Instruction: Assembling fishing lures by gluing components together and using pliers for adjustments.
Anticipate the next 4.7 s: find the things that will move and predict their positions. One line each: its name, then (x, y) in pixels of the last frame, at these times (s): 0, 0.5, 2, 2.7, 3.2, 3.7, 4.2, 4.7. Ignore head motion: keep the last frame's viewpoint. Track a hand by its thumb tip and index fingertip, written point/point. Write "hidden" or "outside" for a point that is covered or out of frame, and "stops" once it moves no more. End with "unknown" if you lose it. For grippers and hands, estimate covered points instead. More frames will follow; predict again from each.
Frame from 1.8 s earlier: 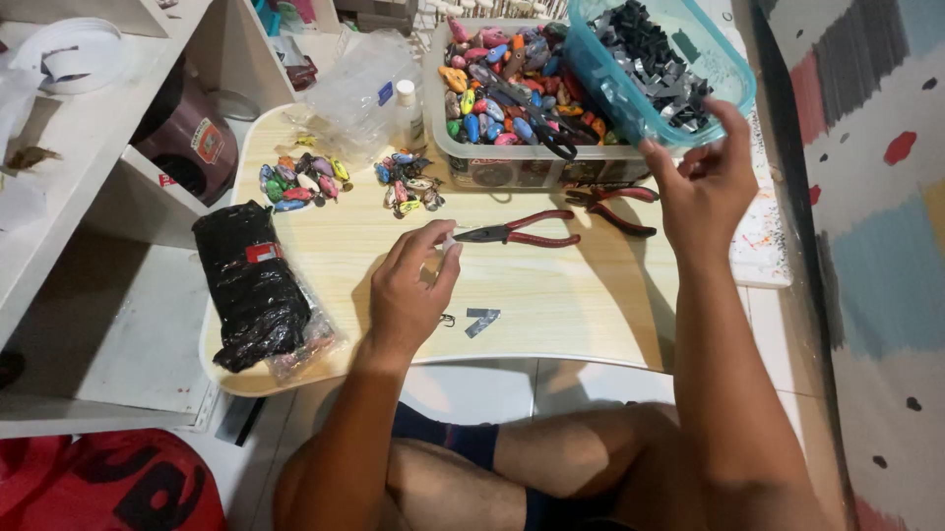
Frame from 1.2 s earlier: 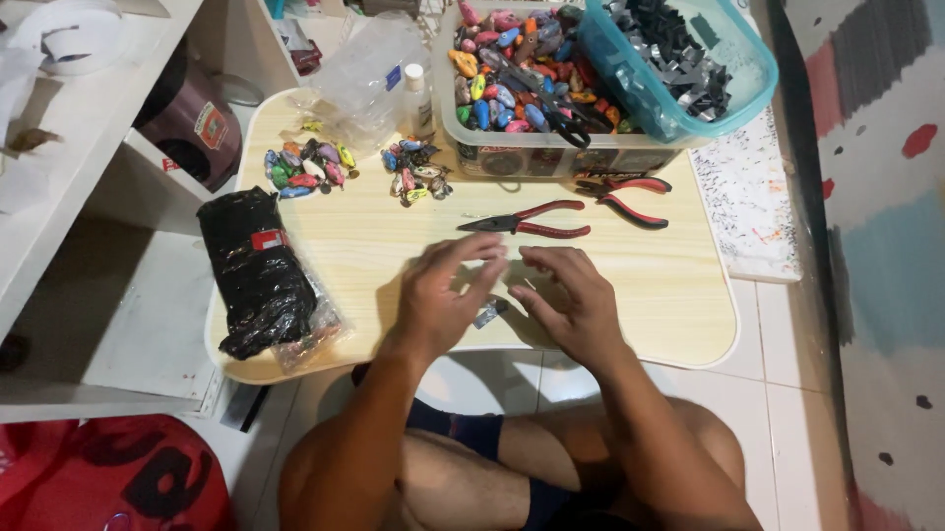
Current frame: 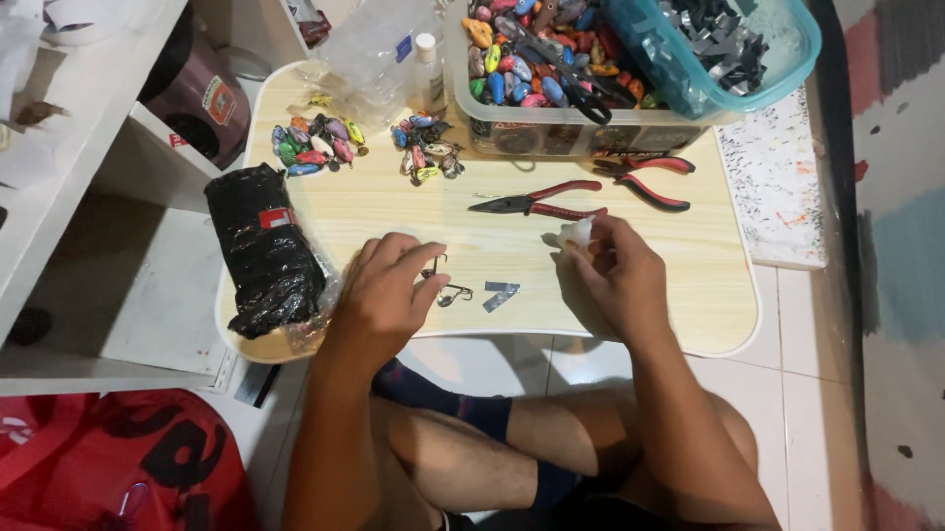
dark metal fishing hook: (455, 294) (461, 302) (514, 281) (518, 282) (495, 261) (500, 249) (544, 257) (547, 276)
silver metal strip: (499, 286) (502, 301) (528, 277) (537, 283) (549, 282) (546, 285) (550, 275) (553, 273)
silver metal strip: (498, 299) (498, 299) (525, 284) (528, 280) (533, 271) (515, 266) stops
left hand: (445, 278)/(448, 250) (469, 305)/(467, 299) (501, 278)/(502, 271) (510, 281)/(508, 268) (476, 258)/(475, 246) (480, 247)/(480, 241) (523, 257)/(520, 254) (549, 285)/(526, 263)
right hand: (567, 258)/(590, 231) (509, 332)/(513, 305) (541, 288)/(537, 269) (537, 294)/(538, 266) (535, 290)/(549, 269) (549, 282)/(549, 270) (554, 278)/(549, 261) (548, 283)/(560, 275)

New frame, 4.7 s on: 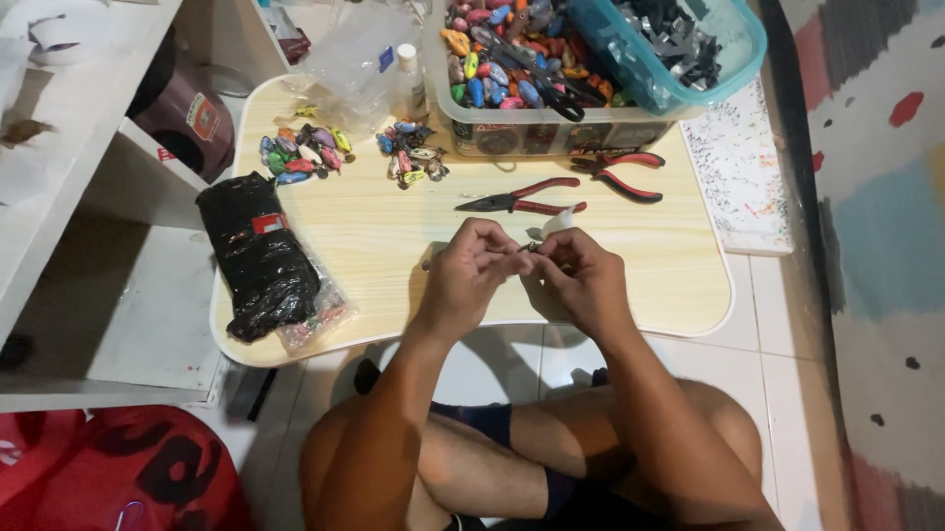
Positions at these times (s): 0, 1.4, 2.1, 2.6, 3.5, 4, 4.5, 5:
silver metal strip: (534, 249) (521, 257) (532, 248) (530, 251) (527, 259) (523, 260) (525, 266) (528, 268)
left hand: (530, 259)/(508, 241) (507, 243)/(519, 226) (532, 256)/(519, 237) (530, 256)/(528, 237) (514, 263)/(518, 254) (512, 250)/(518, 247) (516, 260)/(519, 257) (521, 269)/(524, 265)
right hand: (531, 263)/(542, 254) (522, 271)/(524, 269) (534, 250)/(537, 259) (539, 253)/(533, 259) (530, 263)/(529, 264) (530, 274)/(528, 265) (532, 272)/(532, 255) (532, 272)/(533, 259)

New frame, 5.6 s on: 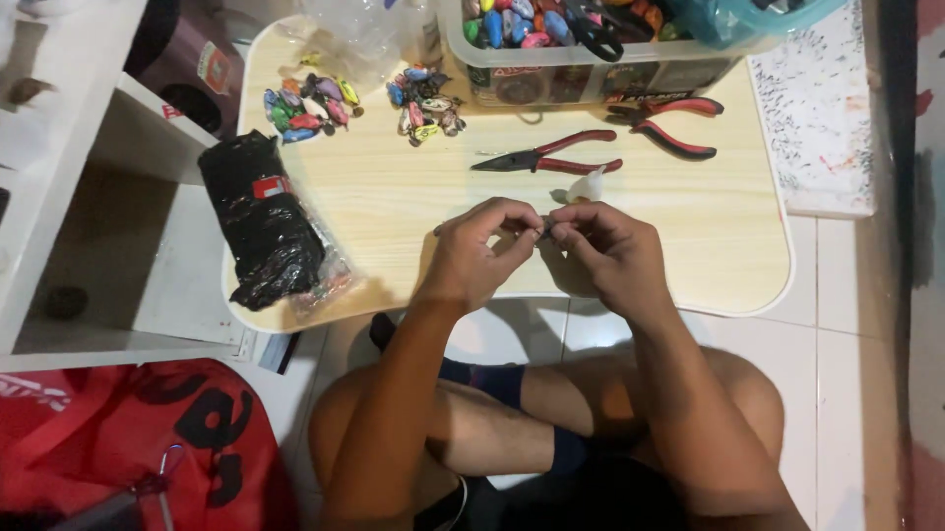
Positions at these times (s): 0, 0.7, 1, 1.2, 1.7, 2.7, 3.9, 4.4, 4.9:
left hand: (535, 234)/(537, 227) (533, 216)/(536, 211) (530, 222)/(535, 209) (530, 220)/(535, 203) (529, 219)/(544, 215) (525, 218)/(534, 214) (532, 215)/(541, 214) stops

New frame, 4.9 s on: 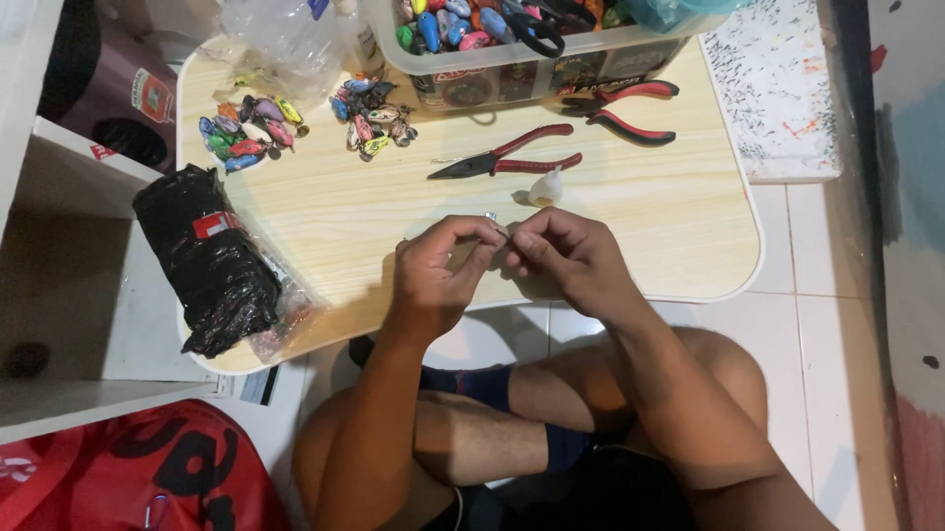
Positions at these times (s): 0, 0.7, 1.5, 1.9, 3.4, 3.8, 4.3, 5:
small white glue bottle: (546, 189) (546, 189) (546, 189) (546, 189) (552, 191) (554, 192) (543, 204) (547, 220)
dark metal fishing hook: (508, 237) (505, 231) (514, 233) (510, 234) (486, 210) (479, 208) (480, 213) (480, 216)
silver metal strip: (509, 240) (507, 234) (516, 230) (512, 239) (493, 228) stops
left hand: (494, 237)/(497, 239) (492, 240)/(499, 233) (504, 251)/(505, 262) (499, 240)/(506, 230) (467, 220)/(468, 213) (463, 222)/(465, 216) stops
right hand: (521, 238)/(512, 250) (517, 240)/(515, 240) (524, 233)/(524, 239) (521, 241)/(519, 247) (537, 205)/(555, 188) (539, 209)/(540, 181) (565, 204)/(539, 169) (546, 231)/(553, 192)

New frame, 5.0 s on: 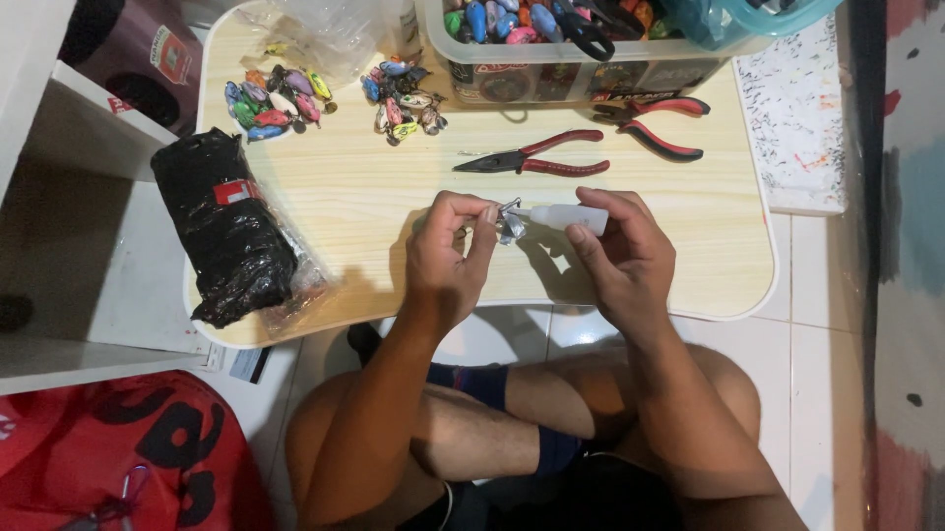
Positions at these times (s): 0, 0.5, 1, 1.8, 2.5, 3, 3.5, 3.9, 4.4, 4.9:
small white glue bottle: (571, 218) (566, 218) (570, 221) (574, 222) (575, 222) (603, 194) stops
dark metal fishing hook: (508, 208) (505, 210) (511, 215) (513, 224) (514, 225) (513, 213) (482, 196) (464, 193) stops
silver metal strip: (512, 224) (510, 226) (516, 231) (520, 240) (520, 240) (521, 229) (487, 211) (468, 209) stops
left hand: (490, 213)/(492, 212) (490, 217)/(492, 213) (495, 220)/(494, 218) (501, 226)/(501, 229) (504, 229)/(502, 232) (495, 218)/(497, 221) (463, 203)/(466, 204) (442, 195)/(447, 197) stops
right hand: (571, 229)/(582, 191) (566, 227)/(577, 185) (567, 228)/(581, 181) (572, 227)/(585, 177) (574, 226)/(587, 180) (607, 209)/(629, 190) (597, 199)/(605, 177) (596, 198)/(610, 181) (593, 204)/(610, 185) (607, 218)/(646, 181)

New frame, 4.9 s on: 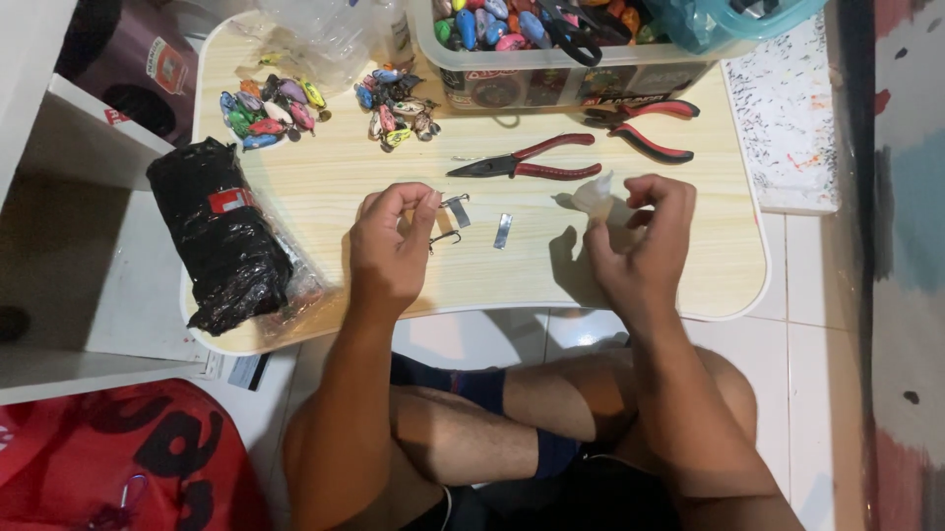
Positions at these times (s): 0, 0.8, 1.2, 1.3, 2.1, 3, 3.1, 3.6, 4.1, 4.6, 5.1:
dark metal fishing hook: (455, 199) (489, 231) (491, 238) (491, 240) (491, 244) (489, 250) (486, 244) (482, 239) (485, 241) (501, 261) (502, 262)
silver metal strip: (459, 214) (497, 236) (498, 235) (499, 237) (498, 239) (495, 243) (493, 242) (491, 240) (492, 242) (504, 266) (506, 268)
left hand: (433, 199)/(437, 204) (477, 222)/(482, 225) (484, 230)/(491, 237) (487, 235)/(492, 242) (481, 231)/(486, 238) (484, 235)/(491, 243) (481, 231)/(486, 236) (474, 225)/(477, 233) (480, 234)/(485, 237) (495, 251)/(499, 259) (494, 256)/(501, 264)
right hand: (597, 218)/(633, 182) (509, 239)/(506, 230) (510, 231)/(512, 226) (510, 229)/(512, 227) (506, 243)/(507, 231) (497, 248)/(503, 242) (508, 241)/(501, 239) (501, 246)/(501, 228) (504, 240)/(499, 232) (507, 251)/(513, 262) (511, 258)/(513, 270)

